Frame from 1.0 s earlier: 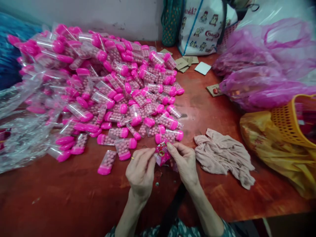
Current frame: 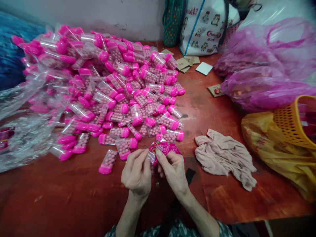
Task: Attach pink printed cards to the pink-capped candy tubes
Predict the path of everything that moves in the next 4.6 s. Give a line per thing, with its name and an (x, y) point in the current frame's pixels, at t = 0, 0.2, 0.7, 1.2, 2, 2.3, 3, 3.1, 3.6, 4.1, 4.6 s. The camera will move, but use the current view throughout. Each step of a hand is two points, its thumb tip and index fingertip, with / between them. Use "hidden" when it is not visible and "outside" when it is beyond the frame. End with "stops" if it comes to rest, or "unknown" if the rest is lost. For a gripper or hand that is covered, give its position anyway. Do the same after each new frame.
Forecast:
pink-capped candy tube: (149, 164) (149, 164) (149, 164) (149, 164) (149, 164) (149, 164) (149, 164) (149, 164) (148, 162) (154, 165) (147, 171)
pink printed card sleeve: (156, 153) (160, 155) (165, 159) (167, 170) (149, 161) (148, 163) (138, 163) (134, 162) (125, 161) (124, 160) (130, 159)
left hand: (147, 157)/(150, 150) (149, 159)/(153, 153) (152, 160)/(155, 158) (151, 147)/(166, 156) (146, 145)/(154, 144) (146, 147)/(152, 144) (131, 146)/(135, 145) (126, 146)/(131, 145) (115, 147)/(119, 144) (113, 147)/(117, 145) (120, 144)/(125, 143)
right hand: (160, 151)/(158, 163) (167, 146)/(168, 143) (174, 144)/(173, 151) (170, 149)/(169, 159) (153, 168)/(149, 152) (156, 163)/(148, 151) (158, 162)/(149, 154) (150, 166)/(147, 156) (144, 170)/(146, 160) (150, 169)/(150, 163) (151, 177)/(144, 160)

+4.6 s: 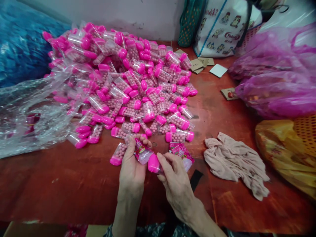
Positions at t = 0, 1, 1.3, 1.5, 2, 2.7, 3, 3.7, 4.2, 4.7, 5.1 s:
pink-capped candy tube: (157, 165) (158, 159) (163, 155) (167, 153) (165, 152) (165, 155) (168, 156) (167, 155) (167, 151) (169, 153) (173, 152)
pink printed card sleeve: (143, 153) (147, 148) (151, 139) (156, 137) (162, 134) (183, 143) (188, 147) (185, 146) (177, 136) (180, 137) (189, 139)
left hand: (133, 137)/(139, 136) (143, 139)/(150, 139) (151, 142)/(160, 140) (157, 145)/(161, 147) (162, 147)/(164, 147) (173, 159)/(171, 154) (176, 160)/(174, 156) (175, 158)/(168, 148) (170, 152)/(166, 143) (172, 153)/(168, 144) (176, 154)/(175, 147)
right hand: (161, 172)/(157, 154) (161, 168)/(161, 152) (165, 162)/(169, 146) (166, 159)/(170, 143) (169, 156)/(173, 141) (172, 153)/(171, 149) (173, 152)/(173, 151) (171, 152)/(169, 156) (172, 152)/(168, 151) (173, 148)/(168, 149) (179, 146)/(176, 150)

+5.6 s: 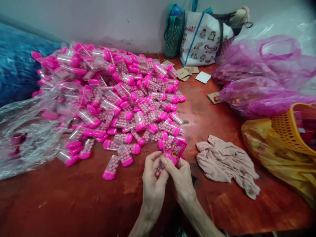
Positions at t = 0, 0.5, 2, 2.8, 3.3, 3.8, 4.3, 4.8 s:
pink-capped candy tube: (161, 167) (160, 161) (158, 158) (158, 157) (155, 159) (153, 155) (165, 163) (168, 168)
pink printed card sleeve: (175, 151) (170, 144) (162, 141) (162, 142) (159, 144) (157, 141) (176, 149) (181, 153)
left hand: (167, 165)/(160, 155) (162, 160)/(157, 151) (159, 154)/(159, 149) (160, 155)/(158, 149) (157, 156)/(153, 149) (156, 155)/(151, 148) (168, 165)/(163, 154) (172, 171)/(164, 153)
right hand: (162, 160)/(161, 163) (166, 156)/(164, 165) (174, 154)/(169, 146) (167, 157)/(163, 162) (165, 159)/(161, 167) (163, 160)/(158, 161) (166, 155)/(166, 164) (172, 159)/(169, 167)

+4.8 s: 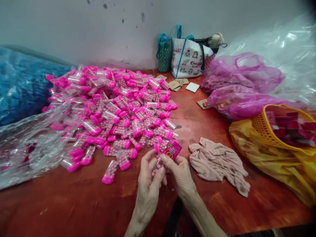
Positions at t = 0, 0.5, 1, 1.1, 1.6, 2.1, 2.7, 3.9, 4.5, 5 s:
pink-capped candy tube: (159, 165) (158, 167) (164, 169) (168, 171) (167, 170) (168, 172) (165, 170) (165, 167) stops
pink printed card sleeve: (171, 151) (163, 151) (172, 155) (178, 156) (179, 158) (176, 162) (166, 157) (164, 159) (160, 160) (162, 161)
left hand: (163, 167)/(156, 152) (159, 162)/(156, 154) (166, 168)/(163, 159) (171, 171)/(166, 160) (173, 170)/(170, 168) (169, 169)/(169, 163) (166, 157)/(166, 157) (165, 164)/(164, 157) (160, 159)/(155, 152) (160, 158)/(156, 152)
right hand: (163, 157)/(161, 164) (189, 168)/(196, 154) (196, 159)/(191, 155) (183, 159)/(177, 162) (172, 163)/(170, 169) (168, 169)/(167, 174) (163, 177)/(167, 156) (169, 171)/(168, 161) (167, 168)/(165, 160) (165, 171)/(163, 159)

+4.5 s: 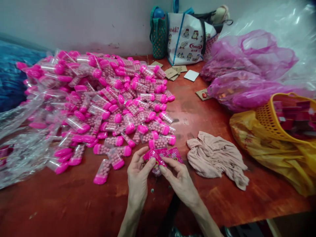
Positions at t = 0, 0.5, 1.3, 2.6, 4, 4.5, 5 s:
pink printed card sleeve: (174, 156) (174, 156) (174, 156) (174, 156) (181, 159) (179, 160) (171, 161)
left hand: (155, 159)/(149, 150) (154, 157)/(150, 150) (157, 158)/(153, 149) (120, 182)/(117, 173) (165, 160)/(166, 163) (160, 154)/(157, 155) (170, 161)/(171, 158)
right hand: (162, 168)/(160, 158) (160, 171)/(159, 157) (161, 170)/(159, 160) (190, 159)/(192, 152) (189, 165)/(187, 157) (189, 164)/(186, 161) (182, 163)/(178, 160)

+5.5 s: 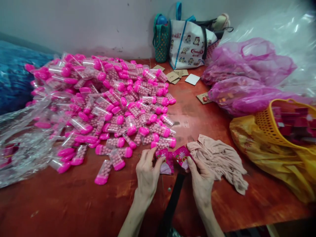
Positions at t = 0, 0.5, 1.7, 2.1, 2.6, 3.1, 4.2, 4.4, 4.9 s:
pink printed card sleeve: (182, 157) (182, 157) (169, 163) (168, 163) (167, 163) (165, 163) (164, 162) (164, 162) (162, 167)
pink printed card sleeve: (165, 161) (166, 162) (159, 154) stops
left hand: (162, 157)/(158, 148) (160, 155)/(158, 155) (169, 159)/(171, 157) (168, 161)/(169, 163) (169, 160)/(168, 158) (165, 159)/(167, 156) (159, 159)/(157, 153) (159, 161)/(156, 157) (160, 169)/(161, 172)
right hand: (189, 160)/(187, 158) (187, 159)/(185, 157) (177, 165)/(172, 170) (172, 167)/(171, 175) (172, 167)/(170, 176) (169, 166)/(166, 171) (169, 165)/(165, 172) (169, 165)/(165, 173) (166, 170)/(161, 176)

